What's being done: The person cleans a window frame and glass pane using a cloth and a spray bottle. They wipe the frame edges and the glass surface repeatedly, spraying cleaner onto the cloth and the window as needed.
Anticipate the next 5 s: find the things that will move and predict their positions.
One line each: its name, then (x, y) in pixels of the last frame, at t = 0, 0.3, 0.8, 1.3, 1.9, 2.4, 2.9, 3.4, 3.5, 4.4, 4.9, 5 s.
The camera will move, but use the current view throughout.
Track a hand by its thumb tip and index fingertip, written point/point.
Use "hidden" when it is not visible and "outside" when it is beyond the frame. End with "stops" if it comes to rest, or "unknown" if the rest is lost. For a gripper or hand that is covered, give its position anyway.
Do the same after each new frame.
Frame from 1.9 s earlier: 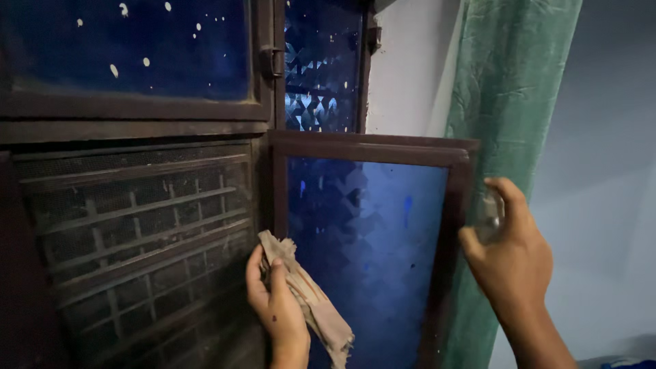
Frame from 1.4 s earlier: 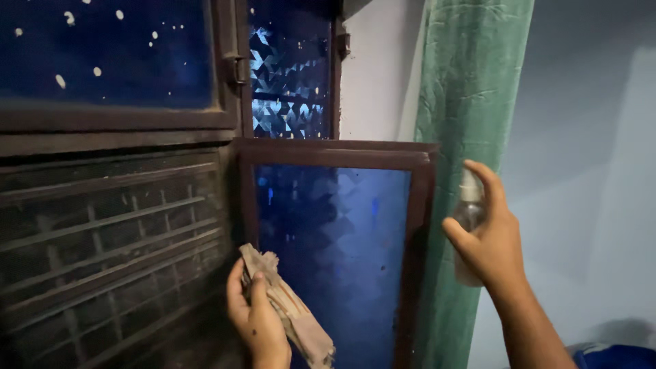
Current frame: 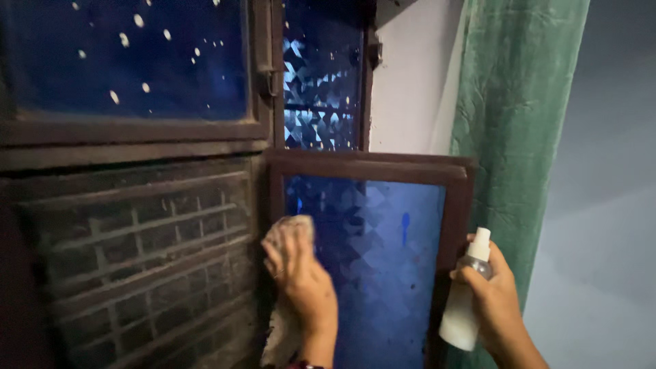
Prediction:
beige cleaning cloth: (287, 251) (369, 285) (378, 247) (370, 232) (411, 199) (411, 224) (445, 215) (338, 185) (340, 184) (361, 159) (284, 161) (334, 159)
clear spray bottle with white nozzle: (465, 297) (464, 295) (466, 297) (461, 299) (460, 304) (458, 303) (462, 311) (482, 270) (491, 243) (481, 228) (483, 234) (483, 234)
left hand: (314, 249)/(312, 224) (415, 261)/(424, 231) (464, 239)/(477, 222) (447, 225)/(468, 199) (355, 151)/(329, 131) (410, 240)/(404, 211) (441, 234)/(456, 202) (368, 195)/(346, 171) (364, 192)/(351, 168) (379, 171)/(371, 155) (290, 181)/(291, 154) (348, 176)/(342, 155)
right hand: (458, 271)/(465, 238) (455, 270)/(462, 237) (461, 270)/(465, 243) (457, 275)/(463, 243) (462, 271)/(464, 245) (458, 271)/(463, 245) (462, 277)/(473, 243) (473, 231)/(487, 210) (479, 201)/(488, 179) (469, 181)/(468, 173) (471, 187)/(474, 178) (466, 186)/(473, 179)

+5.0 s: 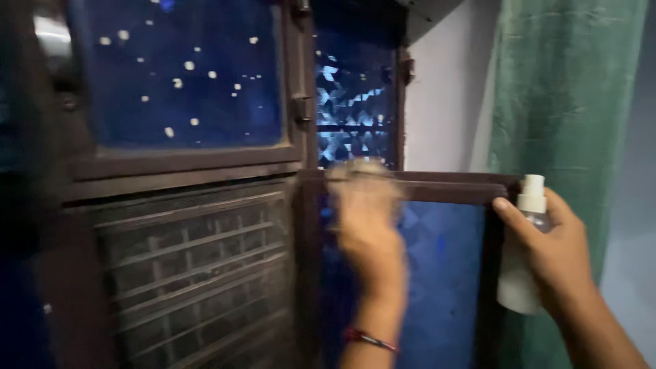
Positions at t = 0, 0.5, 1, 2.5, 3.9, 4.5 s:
beige cleaning cloth: (362, 178) (300, 238) (305, 200) (293, 225) (305, 209) (302, 205)
clear spray bottle with white nozzle: (523, 251) (530, 251) (537, 253) (386, 223) stops
left hand: (376, 195)/(370, 175) (297, 251)/(295, 229) (301, 199)/(296, 177) (285, 226)/(289, 212) (299, 220)/(304, 207) (299, 216)/(301, 206)
right hand: (501, 202)/(510, 193) (502, 206)/(516, 195) (508, 209)/(518, 198) (346, 213)/(347, 177) stops

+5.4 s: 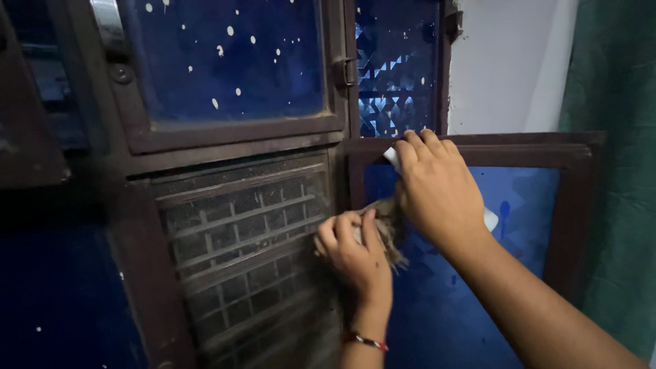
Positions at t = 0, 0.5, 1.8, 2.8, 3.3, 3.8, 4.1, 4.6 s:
beige cleaning cloth: (381, 228) (384, 222) (449, 216) (449, 174) (568, 199) (432, 247) (411, 205) (585, 185)
clear spray bottle with white nozzle: (443, 190) (444, 189) (608, 264) (599, 267) (604, 269) (595, 267) (595, 270) (585, 275)
left hand: (378, 213)/(357, 215) (401, 227)/(363, 200) (445, 209)/(431, 179) (442, 162)/(411, 140) (561, 196)/(563, 159) (424, 234)/(422, 209) (405, 197)/(382, 177) (576, 164)/(580, 130)
right hand: (405, 182)/(401, 143) (404, 177)/(402, 139) (587, 219)/(597, 216) (574, 219)/(583, 226) (578, 218)/(590, 225) (571, 218)/(581, 227) (569, 219)/(580, 227) (575, 232)/(576, 213)

